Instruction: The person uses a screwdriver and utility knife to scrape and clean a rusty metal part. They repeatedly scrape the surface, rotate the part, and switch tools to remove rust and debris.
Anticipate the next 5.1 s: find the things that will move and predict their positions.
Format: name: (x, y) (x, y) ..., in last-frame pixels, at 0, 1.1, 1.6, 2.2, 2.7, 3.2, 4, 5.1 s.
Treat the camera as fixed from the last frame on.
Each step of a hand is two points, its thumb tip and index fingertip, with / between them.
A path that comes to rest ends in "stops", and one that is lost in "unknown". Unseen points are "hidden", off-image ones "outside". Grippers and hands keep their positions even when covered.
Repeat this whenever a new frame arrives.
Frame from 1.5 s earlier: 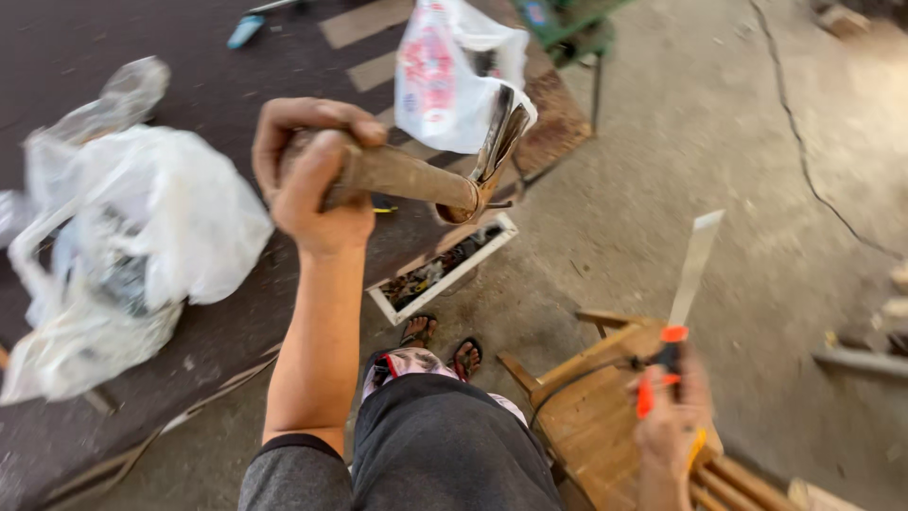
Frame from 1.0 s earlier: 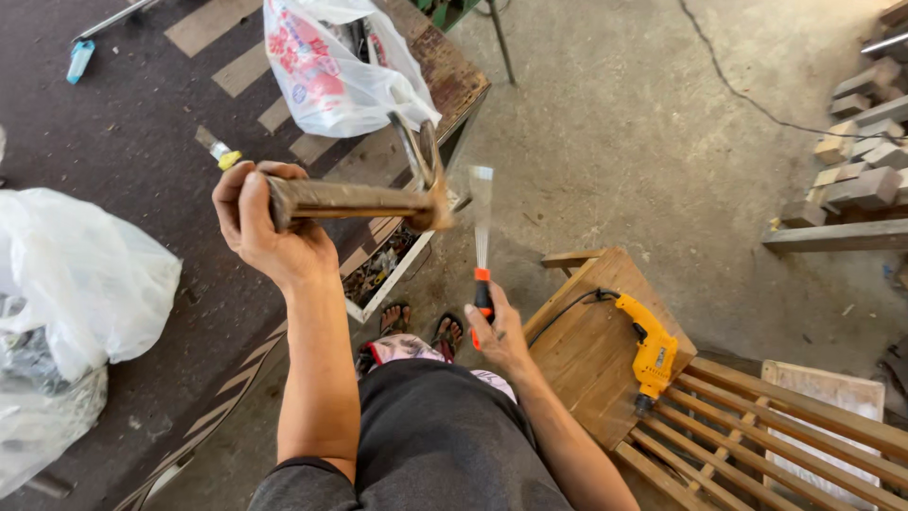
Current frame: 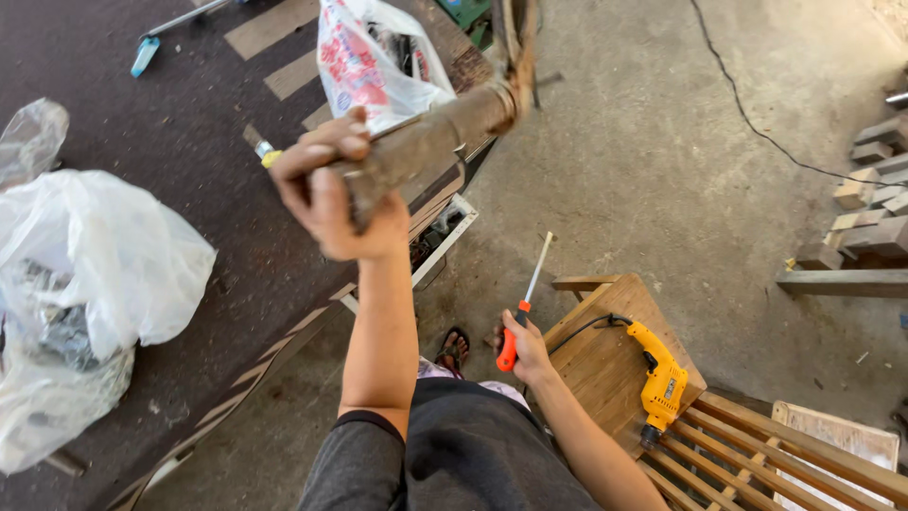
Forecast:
rusty metal caulking gun: (454, 124) (481, 157) (471, 148) (543, 132) (526, 139) (499, 177) (466, 222) (375, 263)
orange and black screwdriver: (524, 307) (552, 354) (568, 382) (563, 373) (566, 390) (565, 354) (539, 220) (457, 277)
left hand: (329, 179)/(329, 157) (483, 235)/(480, 225) (517, 225)/(482, 198) (523, 218)/(506, 182) (509, 210)/(483, 184) (494, 266)/(469, 236) (446, 327)/(431, 282) (381, 369)/(343, 334)
right hand: (499, 296)/(494, 304) (528, 335)/(527, 341) (545, 361)/(543, 367) (539, 358)/(538, 362) (541, 370)/(541, 375) (537, 343)/(540, 340) (541, 248)/(552, 216) (473, 312)/(463, 268)

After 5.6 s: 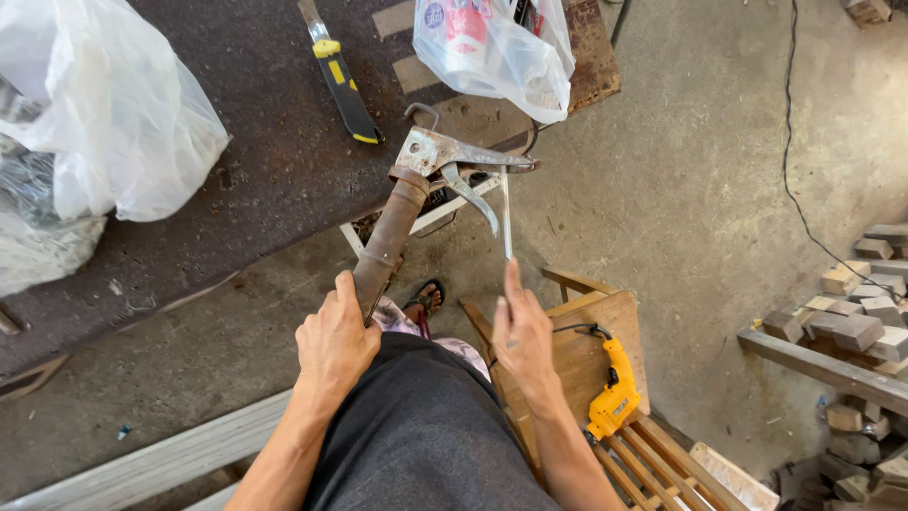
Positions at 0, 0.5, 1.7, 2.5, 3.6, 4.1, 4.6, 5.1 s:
rusty metal caulking gun: (399, 210) (397, 211) (394, 202) (397, 201) (317, 94) (343, 149) (384, 169) (388, 169)
orange and black screwdriver: (509, 261) (484, 255) (481, 280) (485, 282) (516, 304) (468, 305) (489, 271) (503, 270)
left hand: (374, 323)/(345, 277) (372, 323)/(345, 276) (371, 317)/(341, 268) (371, 317)/(341, 266) (190, 156)/(204, 128) (256, 228)/(264, 187) (343, 283)/(332, 212) (335, 278)/(324, 214)
right hand: (485, 293)/(495, 255) (482, 292)/(493, 254) (470, 291)/(483, 250) (473, 296)/(478, 257) (502, 309)/(521, 274) (467, 320)/(467, 277) (497, 282)/(488, 243) (510, 277)/(496, 239)

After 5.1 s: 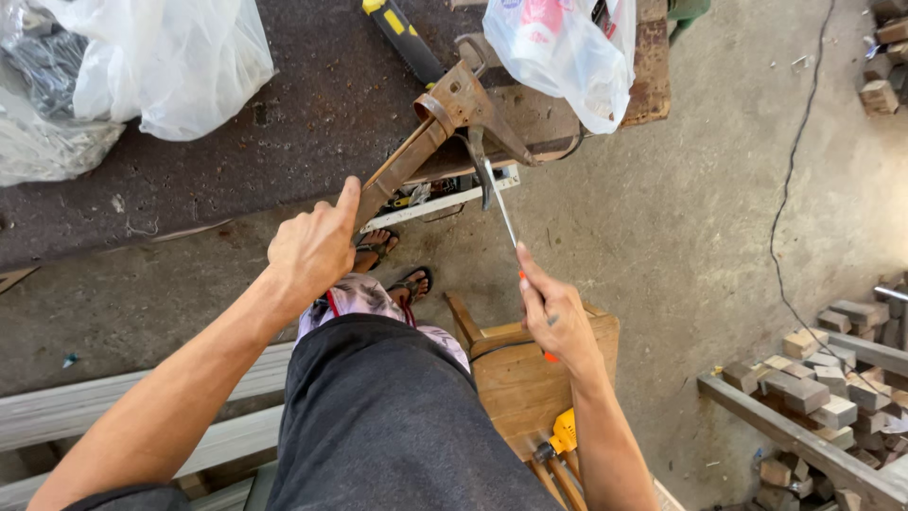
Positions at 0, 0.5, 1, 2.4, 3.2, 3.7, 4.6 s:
rusty metal caulking gun: (421, 145) (418, 153) (325, 186) (328, 94) (333, 80) (329, 98) (320, 98)
orange and black screwdriver: (521, 270) (538, 307) (504, 109) (493, 57) stops
black and yellow utility knife: (399, 28) (399, 28) (399, 28) (491, 277) (439, 278) (446, 255) (421, 204)
left hand: (343, 244)/(346, 175) (353, 265)/(346, 197) (300, 309)/(273, 248) (168, 123)/(143, 67) (219, 80)/(158, 52) (207, 93)/(146, 67) (179, 91)/(110, 63)
right hand: (521, 279)/(516, 238) (542, 322)/(530, 283) (437, 67)/(438, 25) (505, 266)/(514, 231) (432, 244)/(447, 205) (431, 226)/(439, 186) (406, 196)/(409, 159)

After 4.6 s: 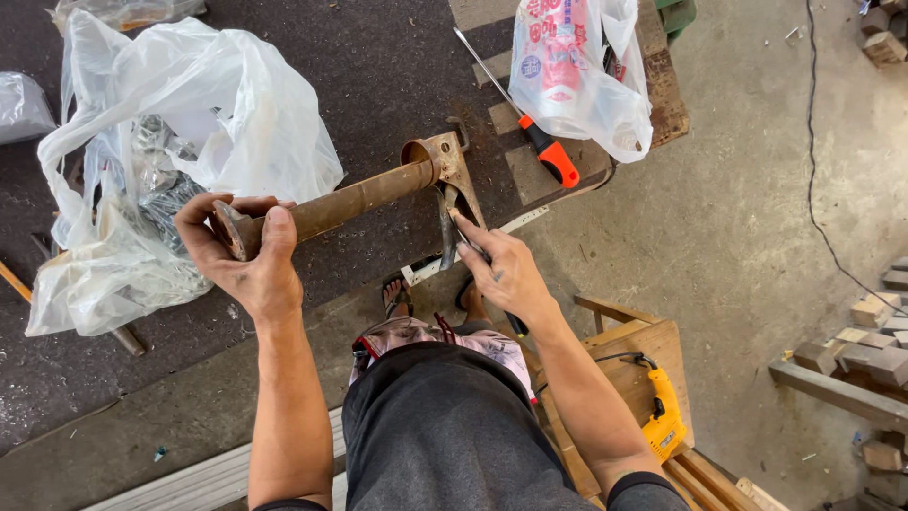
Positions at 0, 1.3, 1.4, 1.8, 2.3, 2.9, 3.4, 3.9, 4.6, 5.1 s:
rusty metal caulking gun: (383, 187) (383, 185) (383, 185) (384, 184) (392, 184) (542, 162) (582, 162) (585, 164) (571, 161) (576, 164)
black and yellow utility knife: (482, 258) (477, 255) (486, 265) (472, 252) (483, 238) (558, 324) (571, 322) (575, 327) (573, 323) (579, 328)
left hand: (273, 209)/(219, 200) (260, 203)/(215, 202) (263, 202)/(218, 201) (261, 201)/(213, 197) (304, 197)/(242, 191) (560, 207)/(571, 121) (577, 187)/(624, 119) (582, 195)/(629, 120) (561, 194)/(596, 121) (570, 188)/(610, 121)
right hand: (463, 253)/(459, 218) (465, 262)/(457, 223) (465, 261)/(455, 221) (458, 255)/(451, 216) (472, 250)/(462, 215) (492, 252)/(500, 203) (505, 250)/(509, 225) (505, 251)/(509, 228) (514, 256)/(513, 235) (508, 250)/(508, 217)

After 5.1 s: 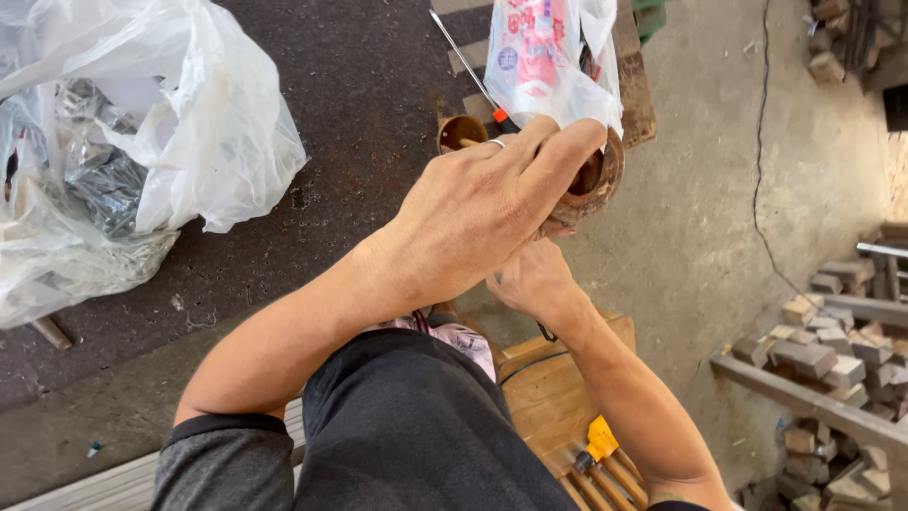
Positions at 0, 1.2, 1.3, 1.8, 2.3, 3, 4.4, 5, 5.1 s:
rusty metal caulking gun: (550, 163) (542, 159) (542, 158) (513, 169) (517, 172) (477, 176) (421, 169) stops
black and yellow utility knife: (543, 325) hidden hidden (521, 279) (540, 309) (505, 288) (473, 199) (522, 214) (511, 245)
left hand: (543, 187)/(587, 122) (540, 191)/(581, 117) (536, 190)/(577, 117) (505, 214)/(526, 134) (510, 208)/(530, 133) (481, 218)/(486, 132) (438, 216)/(400, 130) (440, 219)/(402, 132) (443, 220)/(409, 130)
right hand: (477, 245)/(478, 211) (474, 229)/(486, 183) (473, 224)/(492, 180) (481, 236)/(487, 239) (478, 242)/(483, 227) (468, 236)/(468, 228) (452, 177)/(472, 166) (506, 173)/(542, 155) (488, 205)/(510, 180)

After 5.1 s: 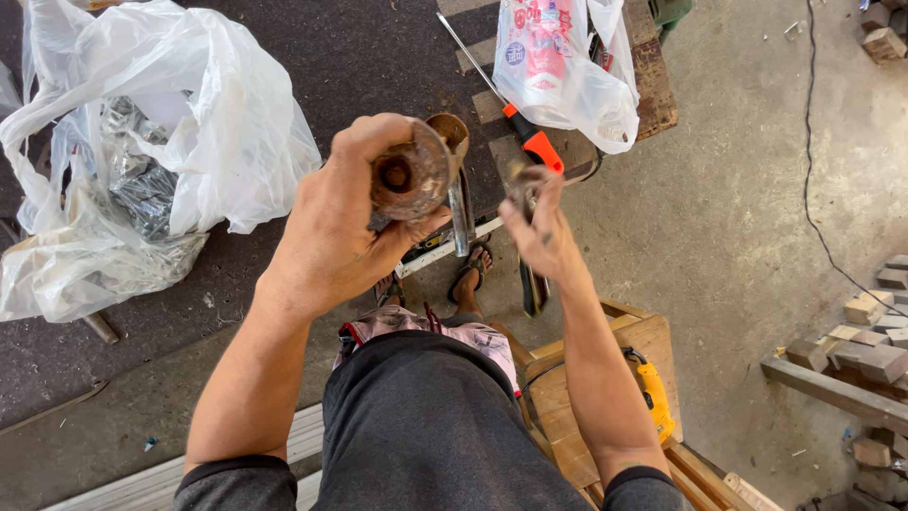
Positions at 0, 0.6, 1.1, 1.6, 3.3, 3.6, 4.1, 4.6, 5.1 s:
rusty metal caulking gun: (426, 162) (561, 151) (583, 141) (581, 140) (418, 111) (382, 149) (374, 124) (371, 138) (369, 136)
black and yellow utility knife: (528, 241) (523, 258) (520, 272) (522, 269) (472, 142) stops
left hand: (447, 213)/(405, 124) (564, 172)/(598, 97) (596, 177)/(626, 96) (638, 168)/(664, 99) outside outside (398, 189)/(408, 171) (401, 195)/(405, 196) (415, 174)/(402, 170)
right hand: (503, 202)/(525, 176) (472, 213)/(519, 155) (472, 215)/(547, 157) (489, 215)/(523, 162) (422, 239)/(447, 162) (438, 244)/(445, 171) (427, 247)/(449, 199) (419, 244)/(447, 202) (419, 243)/(443, 196)

